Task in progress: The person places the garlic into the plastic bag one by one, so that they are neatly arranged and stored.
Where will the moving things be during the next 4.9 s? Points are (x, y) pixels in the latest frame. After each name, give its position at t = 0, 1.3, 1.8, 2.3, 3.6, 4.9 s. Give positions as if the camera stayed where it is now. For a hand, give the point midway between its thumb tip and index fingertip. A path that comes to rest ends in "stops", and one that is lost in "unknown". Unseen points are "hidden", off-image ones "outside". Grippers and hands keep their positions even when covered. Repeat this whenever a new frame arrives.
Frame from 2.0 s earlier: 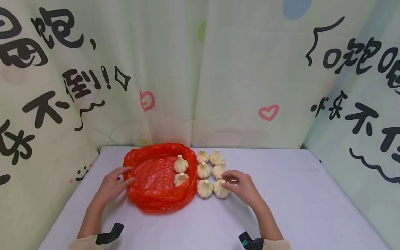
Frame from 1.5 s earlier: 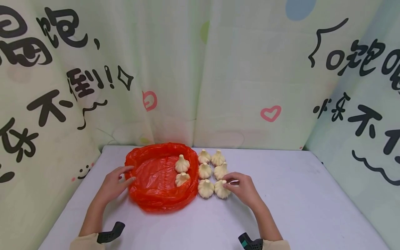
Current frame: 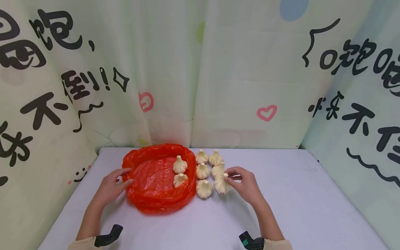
white garlic bulb: (222, 184) (213, 179) (204, 177) (197, 176) (179, 175) (168, 173)
right hand: (229, 175) (220, 168) (211, 167) (204, 166) (188, 165) (176, 164)

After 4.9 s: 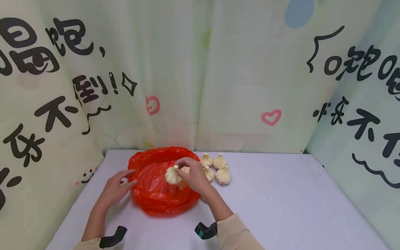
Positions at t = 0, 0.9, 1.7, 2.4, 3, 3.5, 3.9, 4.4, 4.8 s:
white garlic bulb: (173, 176) (170, 180) (169, 185) stops
right hand: (181, 167) (177, 172) (176, 177) (178, 173) (191, 168) (201, 170) (205, 172) (208, 176) (211, 180)

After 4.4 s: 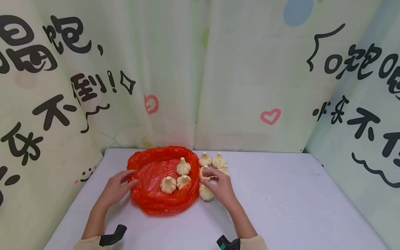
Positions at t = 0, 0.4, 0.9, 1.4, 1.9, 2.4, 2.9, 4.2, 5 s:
white garlic bulb: (206, 192) (206, 192) (206, 192) (207, 190) (207, 189) (207, 189) (205, 188) (196, 187) (187, 184)
right hand: (207, 175) (209, 179) (212, 180) (213, 182) (214, 181) (214, 180) (212, 179) (205, 177) (196, 174)

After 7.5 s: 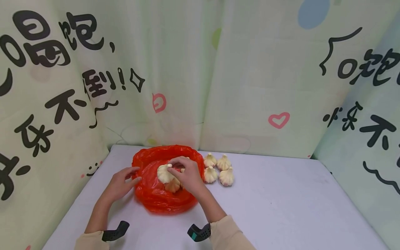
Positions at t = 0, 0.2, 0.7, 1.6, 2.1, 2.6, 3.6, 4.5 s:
white garlic bulb: (165, 174) (163, 174) (160, 175) (157, 180) (156, 182) stops
right hand: (174, 165) (171, 166) (168, 166) (163, 171) (163, 173) (162, 176) (167, 171) (182, 165)

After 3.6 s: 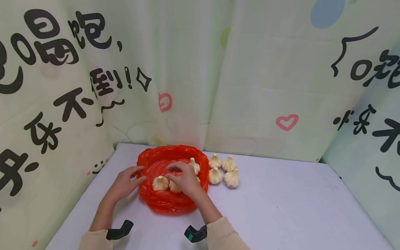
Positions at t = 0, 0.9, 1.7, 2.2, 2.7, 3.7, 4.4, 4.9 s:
right hand: (172, 171) (187, 166) (204, 164) (213, 163) (221, 163) (239, 161) (242, 164) (241, 167)

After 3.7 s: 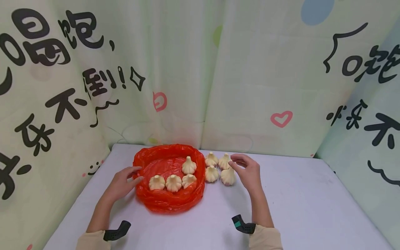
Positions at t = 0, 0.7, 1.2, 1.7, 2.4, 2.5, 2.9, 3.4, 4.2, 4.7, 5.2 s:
white garlic bulb: (228, 176) (228, 176) (228, 176) (228, 176) (229, 176) (229, 175) (228, 172) (227, 171) (225, 169) (220, 168) (214, 165)
right hand: (234, 158) (238, 162) (237, 165) (236, 167) (236, 167) (236, 166) (235, 164) (235, 162) (234, 161) (230, 159) (224, 156)

